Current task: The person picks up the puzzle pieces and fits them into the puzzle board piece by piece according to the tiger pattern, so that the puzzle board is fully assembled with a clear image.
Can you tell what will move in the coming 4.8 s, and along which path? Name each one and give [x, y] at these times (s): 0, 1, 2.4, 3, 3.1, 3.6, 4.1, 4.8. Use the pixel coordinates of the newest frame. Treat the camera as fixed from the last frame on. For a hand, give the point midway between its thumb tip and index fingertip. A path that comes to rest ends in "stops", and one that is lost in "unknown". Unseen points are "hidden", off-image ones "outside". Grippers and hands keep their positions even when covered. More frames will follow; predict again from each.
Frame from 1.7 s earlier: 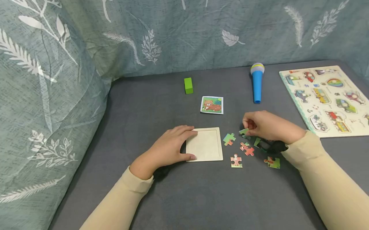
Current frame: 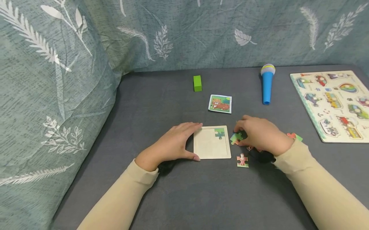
green edge puzzle piece with orange tab: [237, 138] [211, 132] stops
orange tiger center puzzle piece: [250, 148] [250, 148] [250, 148] [253, 149] [250, 146] [209, 141] stops
right hand: [226, 139] [208, 130] [228, 131] [245, 148] [241, 143] [205, 138] [206, 149] [208, 145]

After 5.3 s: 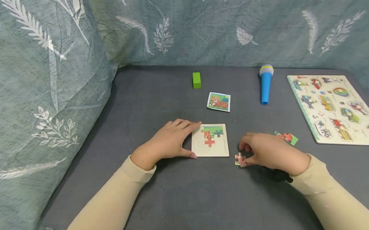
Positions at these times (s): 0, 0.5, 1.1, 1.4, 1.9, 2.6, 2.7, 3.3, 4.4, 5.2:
tiger face edge puzzle piece: [240, 159] [221, 141] [201, 138] stops
green corner puzzle piece with tiger ear: [266, 145] [266, 145] [266, 145] [266, 145] [266, 145] [266, 145] [266, 145] [266, 145] [266, 145] [237, 137]
left hand: [191, 139] [191, 138] [190, 139] [190, 139] [190, 138] [192, 144] [192, 146] [191, 147] [189, 141] [188, 140]
right hand: [231, 157] [212, 141] [200, 144] [199, 146] [198, 145] [203, 140] [203, 141] [204, 143] unknown

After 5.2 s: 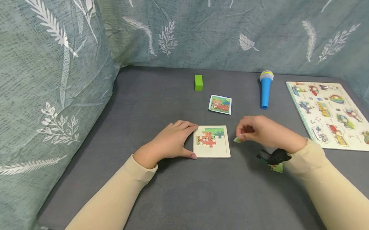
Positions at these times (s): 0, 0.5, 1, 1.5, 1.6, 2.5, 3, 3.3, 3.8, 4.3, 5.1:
green corner puzzle piece with tiger ear: [238, 139] [200, 130] stops
green corner puzzle piece with tiger paw: [277, 167] [277, 167] [277, 167] [277, 167] [277, 167] [277, 167] [277, 167] [277, 167] [277, 167] [277, 167] [248, 152]
right hand: [230, 138] [196, 130] [196, 130] [199, 138] [199, 139] [200, 140] [200, 140] [201, 141] [200, 137] [226, 123] [238, 152]

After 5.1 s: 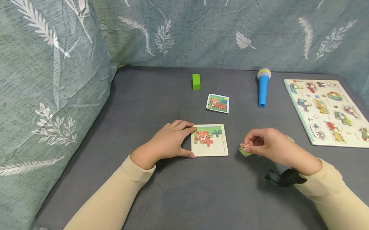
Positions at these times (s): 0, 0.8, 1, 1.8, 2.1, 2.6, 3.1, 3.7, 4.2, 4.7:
green corner puzzle piece with tiger paw: [245, 150] [200, 148] stops
orange and teal edge puzzle piece: [274, 139] [274, 139] [274, 139] [274, 139] [274, 139] [274, 139] [274, 139] [274, 139] [236, 137] [216, 138]
right hand: [236, 150] [194, 155] [194, 157] [192, 158] [191, 157] [192, 156] [192, 158] [261, 139] [230, 135] [210, 136]

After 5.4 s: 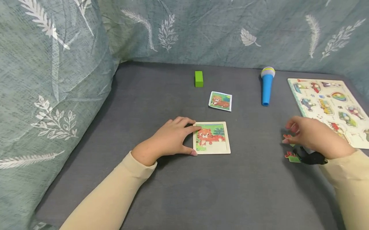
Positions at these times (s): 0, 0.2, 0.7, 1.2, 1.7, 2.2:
orange and green corner puzzle piece: [288, 139] [285, 141] [223, 141] [219, 145] [218, 144] [221, 146]
right hand: [273, 135] [272, 139] [215, 138] [211, 144] [213, 147] [216, 152]

